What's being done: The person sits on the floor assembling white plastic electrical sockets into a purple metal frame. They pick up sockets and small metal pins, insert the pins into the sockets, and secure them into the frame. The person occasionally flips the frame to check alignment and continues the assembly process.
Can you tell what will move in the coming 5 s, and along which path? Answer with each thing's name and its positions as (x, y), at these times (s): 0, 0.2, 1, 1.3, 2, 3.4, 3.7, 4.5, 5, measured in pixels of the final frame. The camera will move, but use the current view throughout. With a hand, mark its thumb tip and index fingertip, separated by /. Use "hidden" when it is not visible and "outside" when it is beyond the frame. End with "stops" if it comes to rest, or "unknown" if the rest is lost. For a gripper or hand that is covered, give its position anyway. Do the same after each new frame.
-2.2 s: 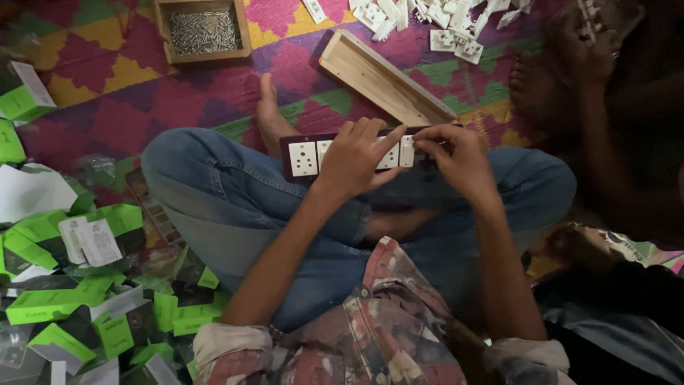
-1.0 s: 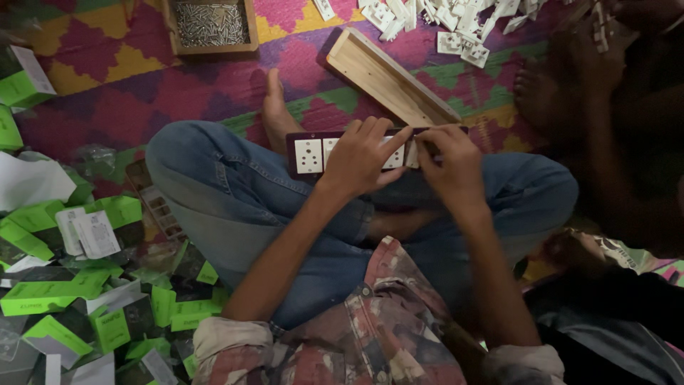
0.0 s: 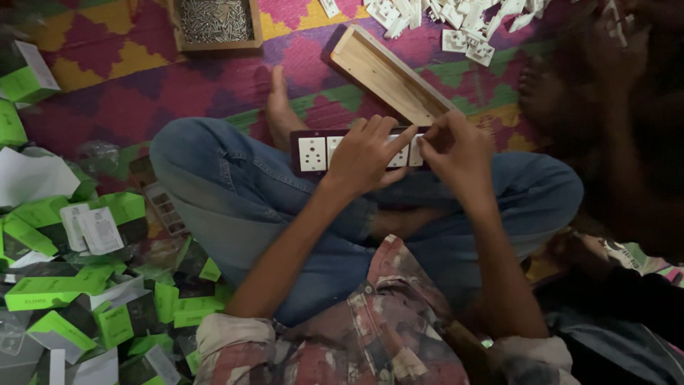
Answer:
purple frame with white sockets: (374, 151) (375, 150) (374, 101) (307, 145) (186, 154) (325, 125) (380, 141) (382, 148) (388, 148)
left hand: (403, 172)/(415, 125) (404, 175)/(419, 126) (392, 119)/(374, 69) (276, 136)/(337, 129) (134, 163)/(223, 131) (297, 101)/(356, 106) (360, 120)/(395, 130) (364, 124)/(396, 138) (366, 124)/(398, 141)
right hand: (422, 139)/(435, 132) (424, 137)/(444, 127) (532, 122)/(534, 126) (399, 105)/(400, 104) outside (392, 61)/(397, 56) (427, 118)/(427, 108) (411, 127)/(411, 120) (416, 126)/(419, 119)

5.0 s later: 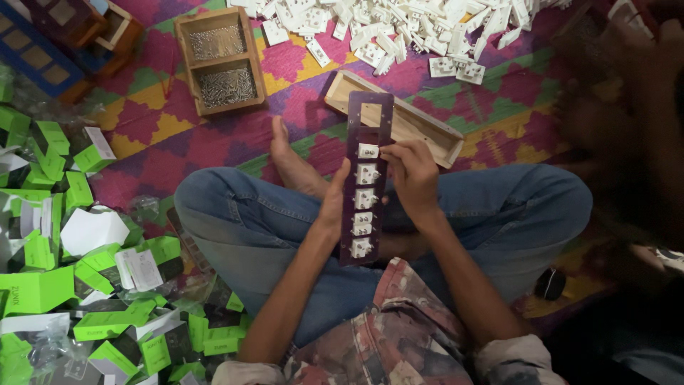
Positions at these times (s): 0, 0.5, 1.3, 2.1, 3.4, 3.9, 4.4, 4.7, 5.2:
left hand: (345, 158)/(379, 170) (346, 159)/(379, 172) (344, 158)/(378, 169) (339, 156)/(374, 165) (333, 156)/(369, 158) stops
right hand: (387, 155)/(387, 149) (384, 154)/(388, 151) (384, 155)/(385, 147) (374, 165)/(379, 144) (377, 168)/(379, 145) (379, 169)/(378, 144) (377, 169)/(382, 144) (375, 171)/(376, 148) (376, 168)/(374, 159)

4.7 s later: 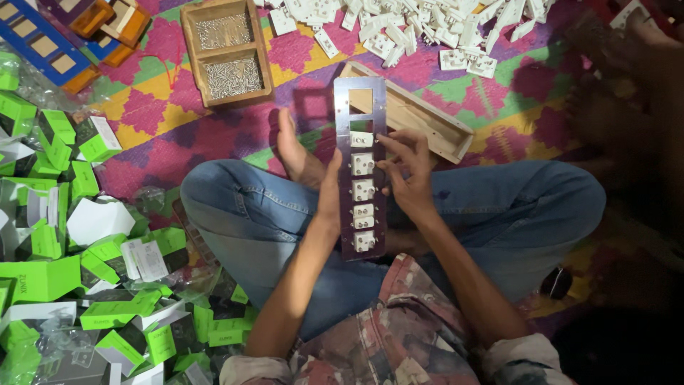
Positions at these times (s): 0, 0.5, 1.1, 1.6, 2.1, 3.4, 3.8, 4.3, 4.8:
purple frame with white sockets: (362, 169) (363, 168) (362, 169) (362, 171) (373, 169) (281, 195) (270, 192) (271, 186) (280, 189)
left hand: (336, 149)/(377, 154) (336, 149)/(376, 155) (336, 150)/(375, 155) (335, 151)/(374, 155) (359, 151)/(381, 149) (285, 177)/(277, 166) (276, 177)/(266, 166) (274, 175)/(267, 160) (283, 177)/(276, 163)
right hand: (380, 165)/(381, 142) (380, 162)/(379, 152) (380, 164)/(381, 144) (378, 165)/(379, 147) (388, 160)/(391, 126) (300, 156)/(299, 161) (227, 71)/(222, 65) (250, 68)/(232, 64) (248, 70)/(234, 60)

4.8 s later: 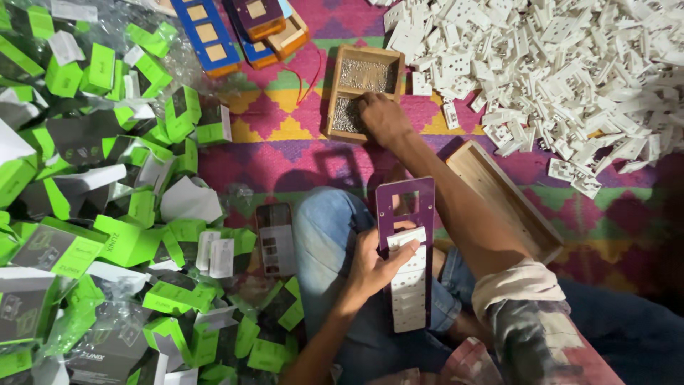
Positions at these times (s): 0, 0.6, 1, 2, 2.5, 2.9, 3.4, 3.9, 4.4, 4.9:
purple frame with white sockets: (407, 253) (406, 254) (407, 252) (450, 273) (455, 273) (455, 276) (456, 276) (454, 276) (463, 275) (463, 277)
left hand: (416, 245)/(411, 228) (418, 246)/(415, 231) (414, 246)/(412, 231) (457, 257)/(460, 242) (464, 263)/(466, 245) (467, 266)/(468, 247) (467, 267)/(470, 248) (464, 266)/(466, 247) (486, 303)/(483, 259) (481, 296)/(486, 255)
right hand: (376, 118)/(368, 106) (374, 114)/(368, 109) (397, 113)/(395, 110) (485, 271)/(485, 262) (488, 265)/(490, 264) (477, 264)/(480, 261) (475, 266)/(498, 261) (470, 263)/(502, 265) (487, 263)/(504, 258) (489, 265)/(503, 265)

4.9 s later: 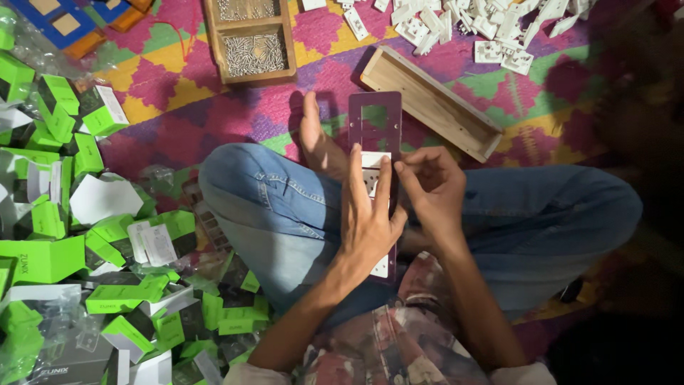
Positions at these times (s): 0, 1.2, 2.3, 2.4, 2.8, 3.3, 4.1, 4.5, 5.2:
purple frame with white sockets: (374, 186) (409, 211) (407, 211) (409, 210) (410, 211) (397, 193) (398, 183) (400, 183) (402, 179)
left hand: (399, 199)/(386, 156) (408, 176)/(419, 163) (409, 181)/(421, 165) (410, 182)/(423, 167) (413, 183)/(424, 167) (394, 172)/(411, 158) (390, 170)/(404, 148) (395, 172)/(406, 147) (400, 174)/(405, 145)
right hand: (399, 166)/(411, 161) outside outside outside outside (360, 3)/outside (423, 152)/(426, 145) stops

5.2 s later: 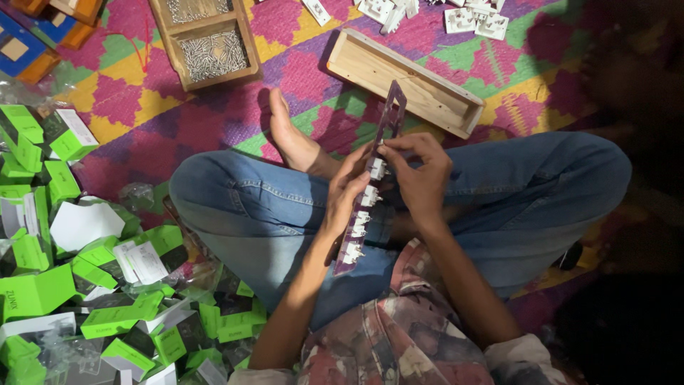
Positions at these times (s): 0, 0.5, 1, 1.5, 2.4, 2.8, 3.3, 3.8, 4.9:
purple frame with white sockets: (370, 180) (374, 175) (371, 159) (392, 110) (388, 94) (392, 89) (386, 87) (392, 92) (370, 142)
left hand: (366, 174)/(370, 144) (371, 165)/(374, 136) (364, 144)/(369, 119) (371, 110)/(380, 98) (366, 100)/(378, 104) (374, 93)/(390, 94) (378, 92)/(390, 95) (370, 98)/(379, 101) (352, 140)/(359, 114)
right hand: (384, 148)/(390, 141) (392, 139)/(399, 133) (393, 119)/(400, 118) (393, 107)/(402, 108) (391, 103)/(400, 108) (393, 99)/(401, 104) (383, 108)/(394, 105) (394, 99)/(406, 97) (395, 107)/(399, 102)

